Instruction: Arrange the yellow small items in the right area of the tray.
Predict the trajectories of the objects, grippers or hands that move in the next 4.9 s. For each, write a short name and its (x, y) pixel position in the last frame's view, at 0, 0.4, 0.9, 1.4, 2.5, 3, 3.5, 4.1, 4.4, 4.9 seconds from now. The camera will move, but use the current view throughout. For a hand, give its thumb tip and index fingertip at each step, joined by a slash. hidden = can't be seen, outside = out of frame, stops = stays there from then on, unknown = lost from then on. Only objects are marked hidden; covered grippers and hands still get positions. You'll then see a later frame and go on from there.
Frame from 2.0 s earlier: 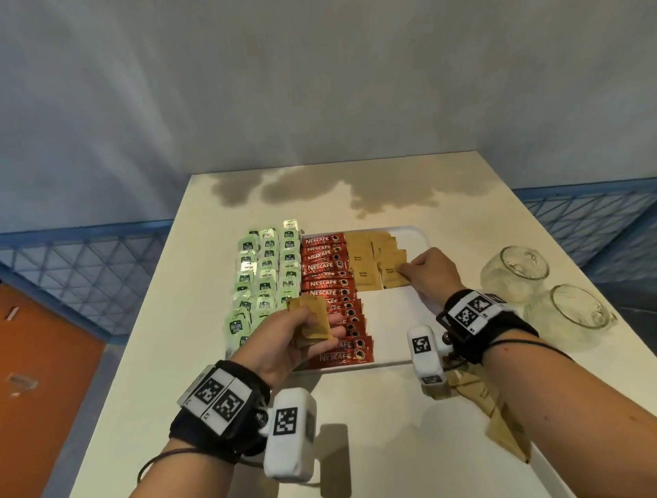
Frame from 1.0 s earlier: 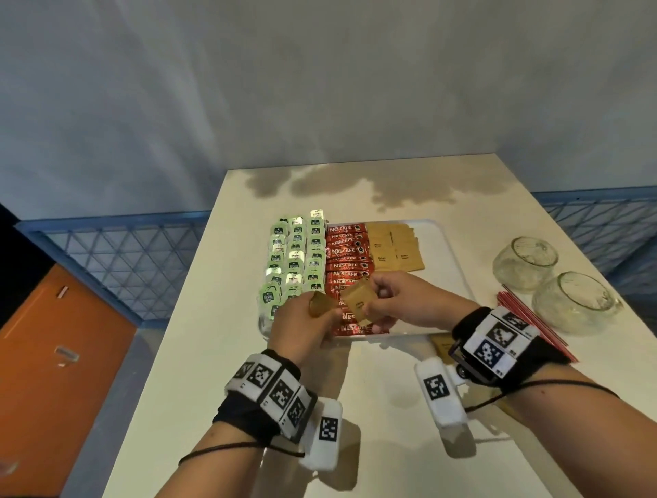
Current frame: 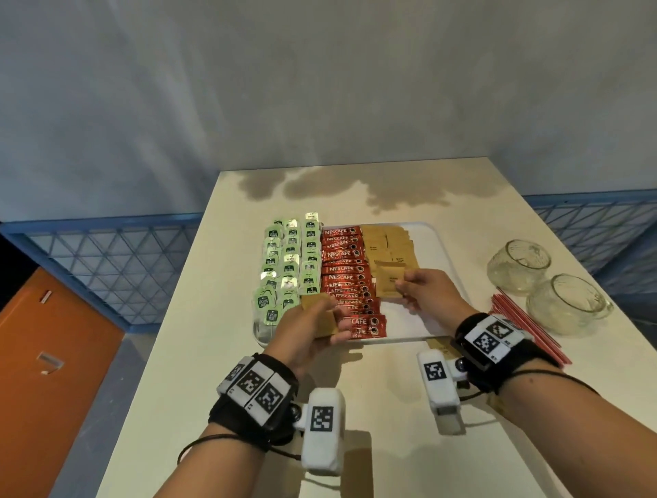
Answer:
small stack of yellow-brown sugar packets: (319, 313) (302, 300) (320, 301) (313, 304) (327, 302) (335, 296) (352, 290) (384, 261) (393, 290) (388, 285)
yellow-brown sugar packet: hidden hidden hidden (346, 295) (421, 274) (407, 271) stops
left hand: (336, 300)/(342, 303) (294, 290)/(318, 282) (327, 297)/(330, 281) (347, 300)/(339, 297) (321, 285)/(339, 285) (322, 277)/(337, 285) (355, 297)/(345, 299) (365, 273)/(365, 275) (343, 288)/(344, 289) (350, 291)/(350, 292)
right hand: (398, 286)/(396, 287) (389, 276)/(397, 283) (378, 274)/(384, 277) (361, 301)/(368, 306) (425, 277)/(435, 281) (410, 267)/(423, 276) (365, 295)/(368, 298) (398, 256)/(396, 259) (400, 286)/(405, 294) (403, 270)/(422, 278)

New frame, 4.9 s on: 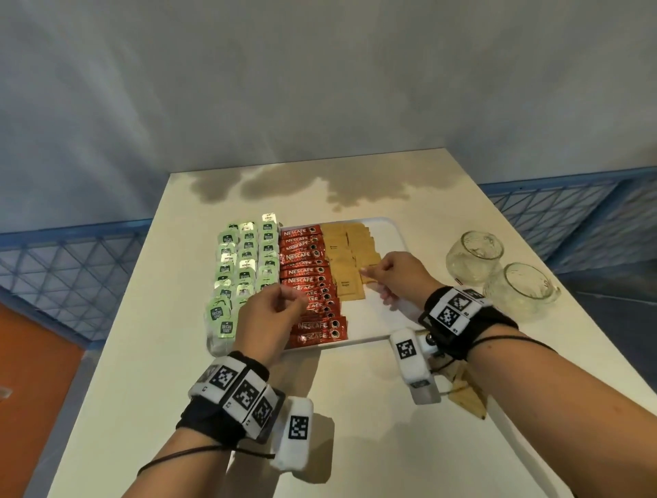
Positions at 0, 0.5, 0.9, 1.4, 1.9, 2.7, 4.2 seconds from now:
gathered bunch of yellow-brown sugar packets: (465, 392) (465, 392) (432, 406) (347, 435) (339, 420) (361, 439) (323, 436)
yellow-brown sugar packet: (471, 409) (471, 409) (471, 409) (471, 409) (471, 409) (404, 432) (389, 365)
left hand: (306, 297)/(306, 298) (422, 364)/(423, 358) (387, 394)/(382, 383) (337, 415)/(334, 376) (322, 360)/(328, 360) (360, 419)/(357, 405) (338, 365)/(337, 378)
right hand: (362, 270)/(381, 277) (459, 363)/(454, 328) (423, 408)/(409, 355) (380, 402)/(374, 364) (339, 365)/(343, 361) (414, 445)/(386, 404) (388, 378)/(403, 365)

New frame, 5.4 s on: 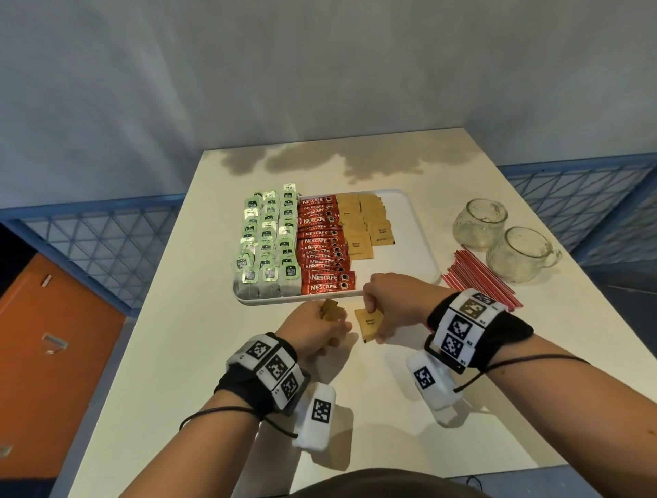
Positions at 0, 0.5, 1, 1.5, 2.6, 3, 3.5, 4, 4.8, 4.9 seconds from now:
gathered bunch of yellow-brown sugar packets: (331, 311) (336, 294) (325, 277) (311, 275) (292, 270) (302, 286) (285, 278) (289, 283) (291, 275) (287, 268)
yellow-brown sugar packet: (369, 323) (355, 302) (354, 274) (385, 241) hidden hidden (377, 236) (377, 236) (377, 236) hidden
yellow-brown sugar packet: hidden hidden hidden hidden (329, 275) (316, 292) (329, 262) (364, 257) hidden hidden
left hand: (353, 324)/(347, 320) (350, 302)/(349, 288) (346, 279)/(341, 272) (315, 269)/(326, 261) (303, 269)/(303, 262) (323, 288)/(317, 280) (307, 264)/(308, 267) (298, 286)/(304, 273) (304, 275)/(306, 272) (292, 269)/(293, 268)
right hand: (378, 341)/(370, 312) (359, 303)/(366, 307) (364, 277)/(363, 284) (391, 239)/(394, 247) (340, 290)/(346, 284) (318, 282)/(322, 279) (343, 261)/(343, 268) (372, 254)/(377, 259) (327, 276)/(337, 273) (334, 276)/(345, 270)

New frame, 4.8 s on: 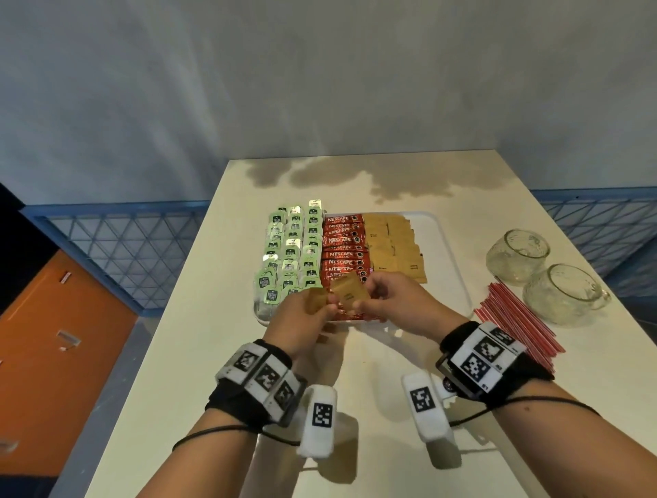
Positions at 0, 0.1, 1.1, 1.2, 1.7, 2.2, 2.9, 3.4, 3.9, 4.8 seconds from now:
gathered bunch of yellow-brown sugar packets: (316, 301) (312, 294) (323, 307) (317, 313) (323, 303) (338, 299) (354, 300) (330, 296) (317, 293) (370, 282)
yellow-brown sugar packet: (349, 292) (357, 295) (401, 284) (412, 280) (416, 282) (415, 277) hidden hidden hidden hidden
yellow-brown sugar packet: hidden hidden hidden hidden hidden hidden hidden (400, 285) (393, 302) (396, 303)
left hand: (330, 303)/(332, 298) (317, 296)/(318, 294) (338, 288)/(343, 294) (327, 293)/(338, 292) (333, 299)/(332, 288) (349, 297)/(338, 286) (358, 309)/(358, 302) (336, 274)/(345, 272) (311, 271)/(333, 269) (362, 291)/(363, 291)
right hand: (354, 306)/(365, 303) (362, 306)/(374, 301) (399, 286)/(399, 290) (422, 283)/(420, 288) (423, 281)/(429, 288) (369, 311)/(370, 306) (365, 301)/(371, 297) (408, 278)/(411, 286) (397, 291)/(411, 300) (376, 289)/(378, 295)

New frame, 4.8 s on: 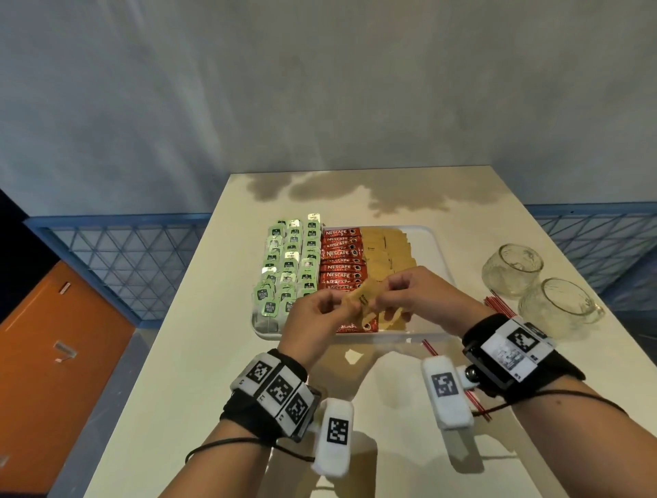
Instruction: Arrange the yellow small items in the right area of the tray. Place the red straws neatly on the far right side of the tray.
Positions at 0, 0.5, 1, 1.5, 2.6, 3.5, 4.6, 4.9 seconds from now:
gathered bunch of yellow-brown sugar packets: (366, 296) (416, 311) stops
bundle of red straws: (499, 307) (499, 307) (499, 307) (540, 379) (385, 406) (354, 353) (284, 339) (302, 332)
single red straw: (457, 378) (457, 378) (457, 378) (489, 397) hidden hidden hidden hidden
left hand: (358, 304)/(359, 304) (384, 300)/(385, 281) (393, 311)/(389, 304) (445, 367)/(448, 349) (354, 385)/(351, 360) (339, 347)/(334, 340) (319, 317)/(317, 337) (331, 332)/(328, 348)
right hand: (372, 302)/(374, 308) (425, 305)/(425, 308) (430, 302)/(437, 297) (471, 333)/(483, 318) (378, 416)/(366, 356) (344, 354)/(351, 348) (297, 384)/(310, 274) (323, 300)/(345, 249)

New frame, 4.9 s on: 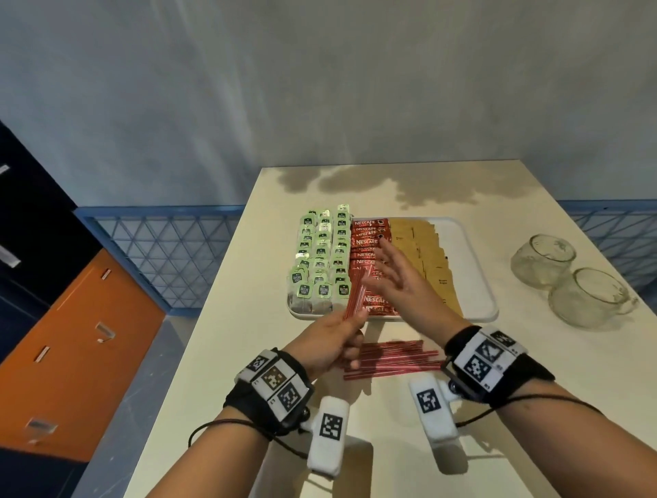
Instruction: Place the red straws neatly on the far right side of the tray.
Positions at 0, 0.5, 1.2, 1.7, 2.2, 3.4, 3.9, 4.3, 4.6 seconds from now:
bundle of red straws: (356, 293) (375, 304) (373, 305) (378, 305) (370, 306) (349, 281) (423, 235) (461, 229) (457, 235)
left hand: (367, 310)/(363, 325) (380, 324)/(368, 336) (327, 301)/(334, 309) (377, 295)/(373, 314) (383, 330)/(371, 338) (368, 293)/(370, 300) (430, 257)/(435, 263) (460, 232)/(452, 231) (454, 236)/(445, 228)
right hand: (361, 278)/(380, 233) (382, 259)/(367, 256) (394, 277)/(412, 308) (376, 280)/(397, 306) (383, 259)/(357, 259) (349, 290)/(352, 263) (410, 231)/(414, 246) (451, 218)/(461, 230) (445, 228)/(456, 235)

